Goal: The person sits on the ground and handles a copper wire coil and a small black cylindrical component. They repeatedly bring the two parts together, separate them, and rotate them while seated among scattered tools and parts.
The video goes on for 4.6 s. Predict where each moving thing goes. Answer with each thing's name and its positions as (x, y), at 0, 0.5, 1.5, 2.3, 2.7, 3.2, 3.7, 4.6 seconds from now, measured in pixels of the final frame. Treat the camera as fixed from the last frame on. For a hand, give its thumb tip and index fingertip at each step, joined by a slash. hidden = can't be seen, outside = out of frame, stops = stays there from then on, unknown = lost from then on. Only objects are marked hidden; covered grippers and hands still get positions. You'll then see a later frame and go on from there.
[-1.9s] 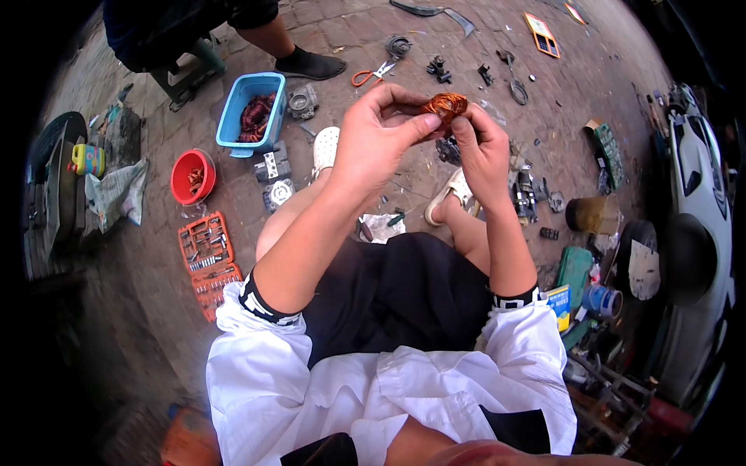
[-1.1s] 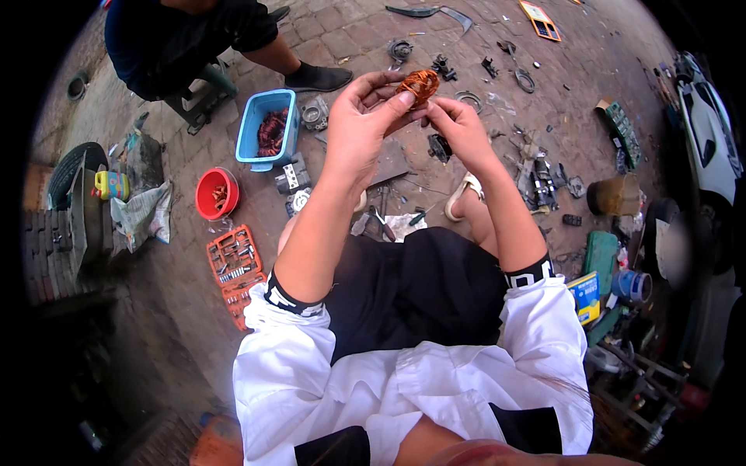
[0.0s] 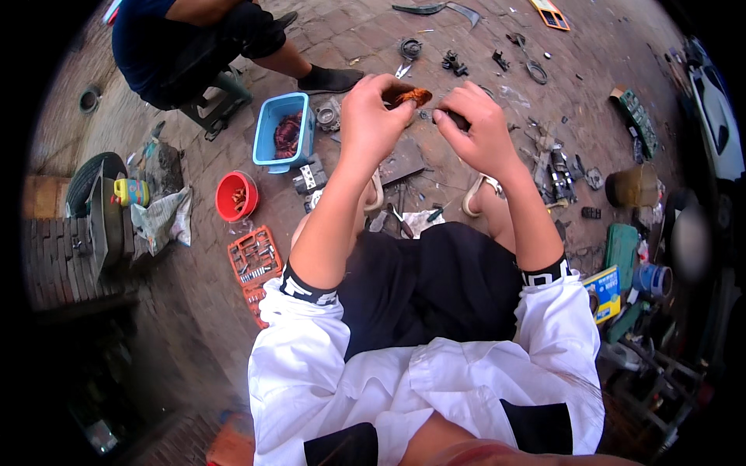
copper wire coil: (411, 98) (443, 106) (403, 72) (372, 57) (366, 57) (418, 79) (410, 76) (385, 67)
black cylindrical component with metal band: (459, 121) (439, 132) (418, 105) (437, 102) (417, 127) (440, 101) (436, 98) (434, 93)
left hand: (410, 102)/(405, 88) (429, 108)/(432, 85) (390, 82)/(395, 61) (357, 67)/(367, 53) (355, 67)/(362, 56) (393, 84)/(409, 69) (389, 87)/(403, 69) (364, 80)/(378, 62)
right hand: (442, 117)/(446, 114) (446, 102)/(433, 95) (414, 121)/(427, 90) (446, 102)/(442, 83) (423, 145)/(416, 107) (429, 118)/(438, 87) (420, 119)/(434, 83) (428, 110)/(443, 82)

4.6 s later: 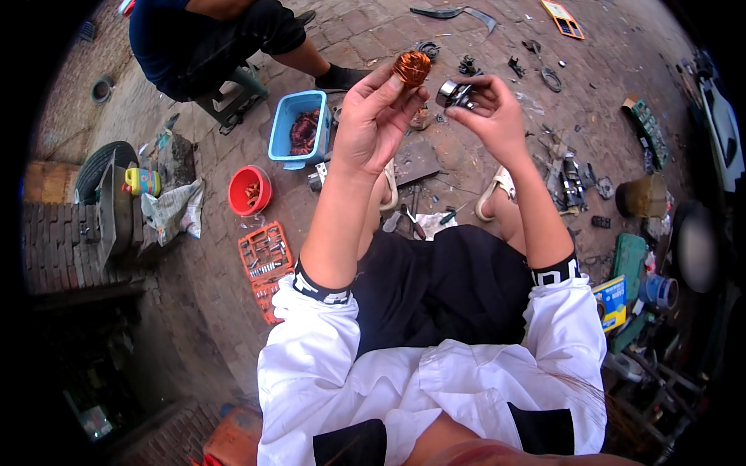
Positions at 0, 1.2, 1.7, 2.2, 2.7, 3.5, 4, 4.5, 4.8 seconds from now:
copper wire coil: (411, 68) (411, 64) (411, 66) (363, 50) (400, 64) (321, 48) (316, 50) (382, 55) (350, 52)
black cylindrical component with metal band: (456, 96) (438, 130) (448, 111) (415, 128) (454, 91) (457, 119) (432, 135) (446, 110) (437, 116)
left hand: (391, 79)/(404, 62) (392, 78)/(403, 60) (391, 77)/(408, 65) (346, 67)/(361, 53) (378, 81)/(400, 63) (308, 70)/(322, 48) (305, 64)/(314, 53) (362, 72)/(380, 56) (333, 72)/(350, 53)
right hand: (450, 113)/(464, 85) (436, 148)/(437, 117) (444, 127)/(451, 97) (425, 144)/(416, 120) (458, 94)/(465, 81) (465, 129)/(459, 99) (441, 152)/(431, 121) (442, 127)/(449, 98) (445, 135)/(440, 108)

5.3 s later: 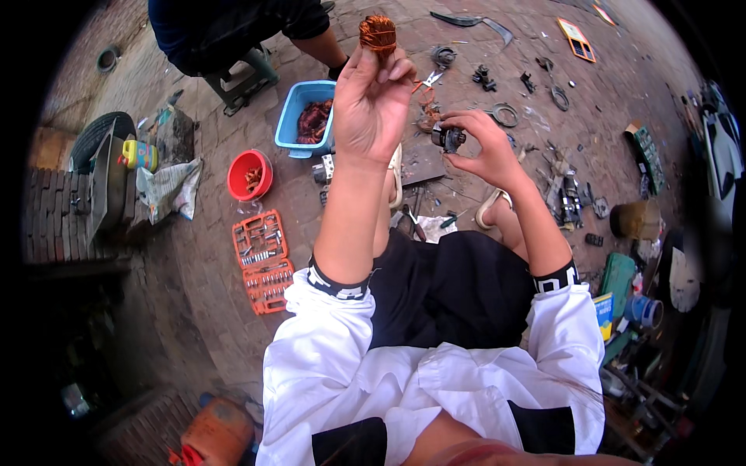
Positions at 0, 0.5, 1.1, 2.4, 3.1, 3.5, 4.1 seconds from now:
copper wire coil: (377, 34) (389, 34) (414, 51) (483, 91) (456, 93) (469, 135) (449, 75)
black cylindrical component with metal band: (448, 137) (447, 132) (486, 97) (470, 166) (495, 176) (484, 157) (463, 140)
left hand: (363, 51)/(378, 35) (373, 54)/(390, 35) (398, 66)/(418, 51) (473, 94)/(478, 85) (456, 94)/(447, 84) (464, 134)/(462, 124) (447, 77)/(440, 69)
right hand: (454, 154)/(448, 125) (451, 148)/(447, 118) (499, 94)/(493, 92) (475, 167)/(466, 156) (478, 129)/(472, 124) (482, 134)/(485, 120) (466, 121)/(464, 122)

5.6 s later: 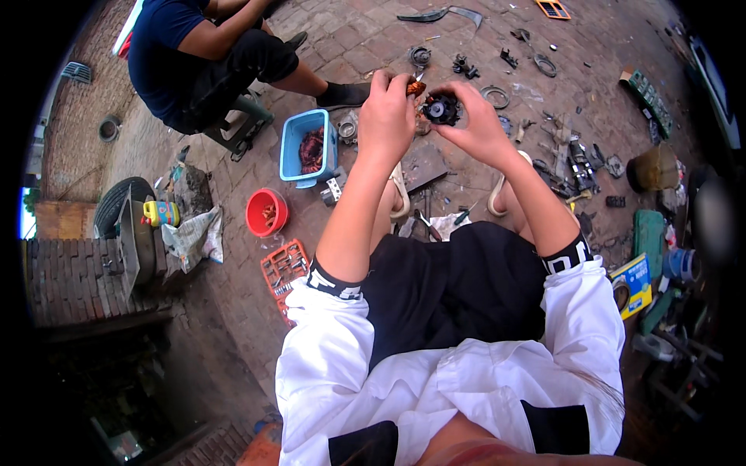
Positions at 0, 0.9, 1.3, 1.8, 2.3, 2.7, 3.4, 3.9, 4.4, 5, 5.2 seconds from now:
copper wire coil: (415, 87) (396, 75) (389, 74) (379, 80) (382, 81) (393, 73) (382, 75) (396, 75) (354, 71) (338, 74) (346, 74)
black cylindrical component with metal band: (441, 110) (439, 105) (439, 105) (427, 123) (418, 131) (431, 109) (423, 114) (433, 105) (437, 89) (433, 103) (426, 111)
left hand: (409, 97)/(406, 77) (388, 80)/(383, 68) (384, 78)/(385, 69) (372, 85)/(378, 76) (377, 88)/(384, 80) (385, 84)/(396, 76) (375, 86)/(384, 75) (387, 86)/(393, 74) (351, 87)/(360, 72) (334, 88)/(343, 75) (339, 90)/(348, 75)
right hand: (438, 125)/(439, 93) (435, 126)/(435, 88) (435, 128)/(441, 85) (432, 139)/(427, 96) (430, 146)/(420, 108) (423, 132)/(429, 87) (427, 130)/(419, 93) (428, 124)/(428, 93) (442, 100)/(435, 82) (437, 126)/(428, 87) (431, 137)/(421, 94)

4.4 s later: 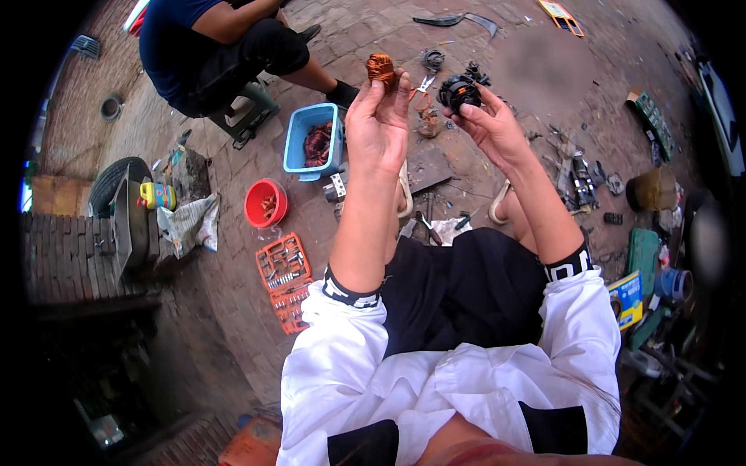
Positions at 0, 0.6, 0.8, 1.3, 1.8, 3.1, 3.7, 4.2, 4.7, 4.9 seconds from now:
copper wire coil: (380, 68) (363, 69) (371, 70) (363, 75) (376, 75) (343, 72) (340, 78) (340, 78) (351, 80) (345, 84)
black cylindrical component with metal band: (459, 94) (455, 108) (446, 115) (434, 131) (428, 132) (447, 147) (445, 154) (469, 90) (483, 96) (447, 144)
left hand: (376, 83)/(386, 69) (357, 82)/(367, 70) (362, 84)/(371, 71) (354, 87)/(362, 76) (366, 86)/(375, 76) (334, 87)/(341, 76) (335, 88)/(341, 79) (335, 89)/(340, 79) (345, 90)/(351, 84) (340, 93)/(346, 87)
right hand: (464, 106)/(456, 87) (458, 130)/(450, 92) (449, 142)/(443, 98) (444, 148)/(433, 115) (448, 143)/(424, 119) (459, 169)/(438, 134) (457, 174)/(432, 143) (472, 110)/(470, 82) (486, 120)/(470, 88) (463, 162)/(441, 129)

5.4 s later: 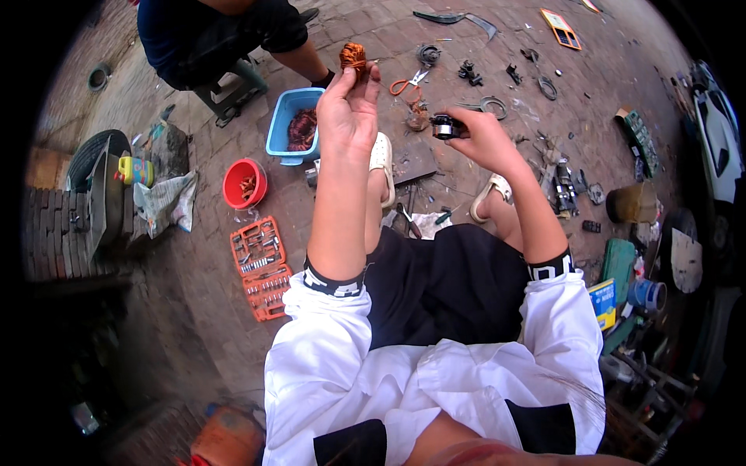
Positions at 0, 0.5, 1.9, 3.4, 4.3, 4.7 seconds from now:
copper wire coil: (352, 57) (349, 59) (435, 85) (420, 84) (457, 136) (458, 141)
black cylindrical component with metal band: (445, 126) (421, 140) (414, 163) hidden hidden hidden
left hand: (346, 69)/(352, 62) (342, 70)/(350, 64) (429, 89)/(429, 81) (420, 86)/(417, 77) (451, 136)/(454, 128) (456, 151)/(455, 131)
right hand: (454, 141)/(442, 116) (432, 146)/(417, 127) (432, 141)/(423, 129) (451, 114)/(453, 108) (458, 124)/(459, 116) (460, 130)/(463, 120)

